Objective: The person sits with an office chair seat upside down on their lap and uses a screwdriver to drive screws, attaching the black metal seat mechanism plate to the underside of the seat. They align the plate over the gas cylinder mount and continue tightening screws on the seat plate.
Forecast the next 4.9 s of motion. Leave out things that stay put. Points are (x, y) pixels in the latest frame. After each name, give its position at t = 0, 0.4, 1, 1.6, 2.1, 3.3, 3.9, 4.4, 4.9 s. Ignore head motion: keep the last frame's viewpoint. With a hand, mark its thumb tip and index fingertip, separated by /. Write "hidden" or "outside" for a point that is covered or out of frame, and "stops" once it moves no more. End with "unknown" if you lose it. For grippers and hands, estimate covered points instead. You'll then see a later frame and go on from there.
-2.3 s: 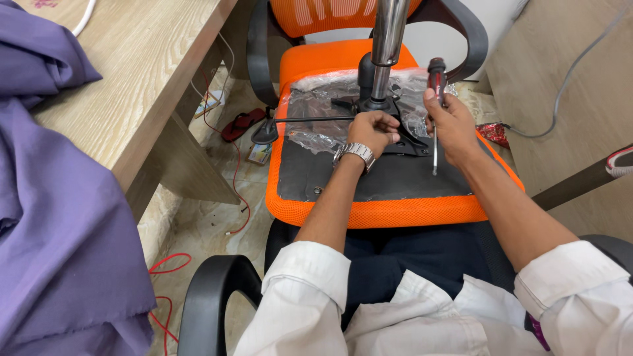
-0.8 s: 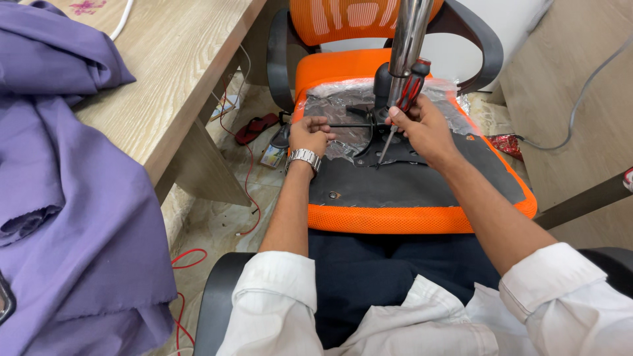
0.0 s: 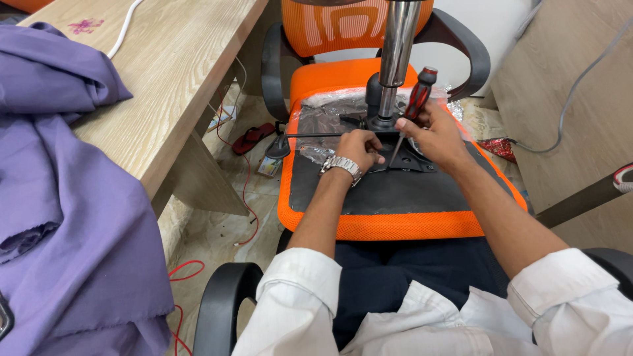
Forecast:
red and black screwdriver: (412, 111) (487, 103) (495, 96) (488, 99) (482, 99) (483, 102) (476, 101) (468, 102) (474, 101)
orange chair seat with black plate and chrome base: (391, 158) (389, 164) (380, 169) stops
left hand: (379, 160)/(377, 148) (438, 154)/(440, 141) (450, 153)/(453, 144) (449, 153)/(455, 138) (454, 156)/(459, 145) (447, 152)/(456, 141) (445, 153)/(452, 143) stops
right hand: (401, 123)/(405, 109) (470, 113)/(478, 105) (483, 101)/(491, 96) (477, 108)/(483, 98) (471, 108)/(476, 98) (476, 110)/(479, 96) (467, 116)/(471, 97) (464, 114)/(465, 102) (469, 110)/(470, 96)

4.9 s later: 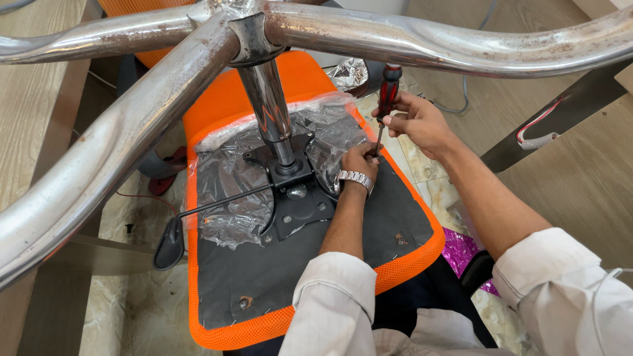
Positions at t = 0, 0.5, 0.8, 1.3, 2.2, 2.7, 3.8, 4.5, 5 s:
red and black screwdriver: (385, 109) (387, 108) (384, 110) (386, 109) (390, 107) (402, 108) (375, 105) (386, 105) (384, 108)
left hand: (373, 159)/(379, 146) (383, 148)/(381, 144) (383, 148)/(379, 147) (384, 146)/(380, 144) (389, 145)/(381, 145) (390, 145)/(382, 144) (376, 143)/(377, 145) (383, 148)/(377, 141) (383, 147)/(377, 144)
right hand: (382, 122)/(380, 102) (382, 119)/(380, 100) (372, 127)/(373, 113) (376, 125)/(377, 108) (375, 127)/(384, 105) (384, 123)/(388, 111) (382, 115)/(376, 100) (377, 121)/(379, 102) (375, 127)/(376, 107)

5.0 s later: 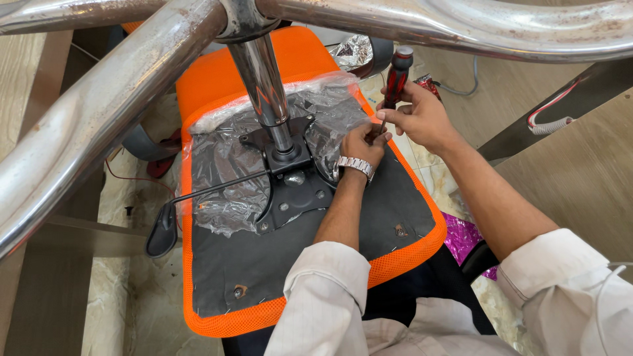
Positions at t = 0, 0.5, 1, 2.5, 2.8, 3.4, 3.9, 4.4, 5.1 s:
red and black screwdriver: (392, 94) (392, 91) (403, 97) (392, 91) (397, 94) (378, 93) (391, 98) stops
right hand: (381, 114)/(383, 93) (386, 113)/(389, 95) (378, 116)/(392, 107) (385, 106)/(385, 97) stops

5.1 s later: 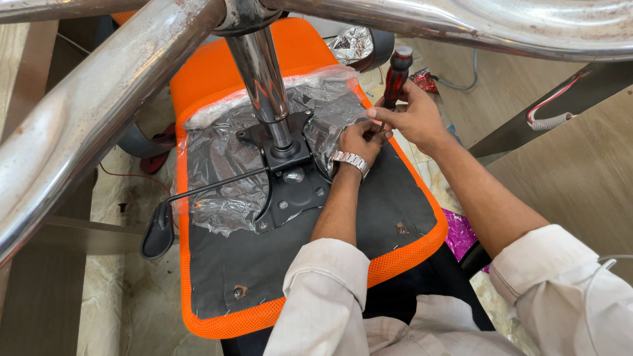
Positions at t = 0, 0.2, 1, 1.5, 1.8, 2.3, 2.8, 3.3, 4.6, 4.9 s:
red and black screwdriver: (393, 92) (388, 90) (389, 91) (384, 87) (395, 91) (385, 90) (383, 88) (418, 106) (363, 119) (358, 119)
left hand: (387, 134)/(382, 131) (385, 133)/(383, 130) (380, 136)/(380, 129) (381, 133)/(381, 126) (385, 134)/(383, 130) (384, 135)/(383, 130) (382, 141)/(381, 131) (382, 161)/(391, 151) (356, 173)/(351, 169) (359, 174)/(353, 170)
right hand: (375, 110)/(383, 94) (378, 104)/(380, 90) (378, 108)/(384, 84) (377, 106)/(378, 85) (374, 112)/(385, 94) (381, 111)/(378, 94) (380, 106)/(378, 90) (413, 126)/(409, 107) (359, 132)/(349, 125) (359, 132)/(347, 124)

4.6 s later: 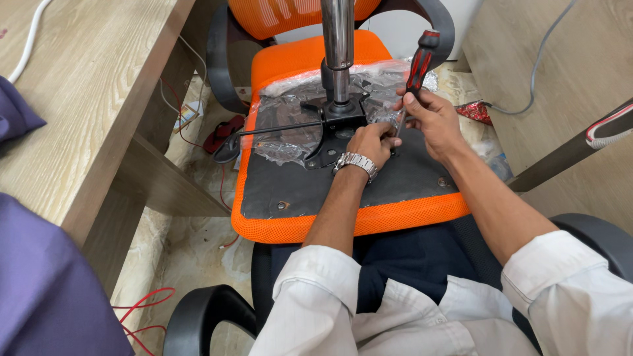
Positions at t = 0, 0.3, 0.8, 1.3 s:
left hand: (399, 140)/(394, 138) (401, 142)/(395, 139) (383, 145)/(396, 134) (383, 153)/(392, 143)

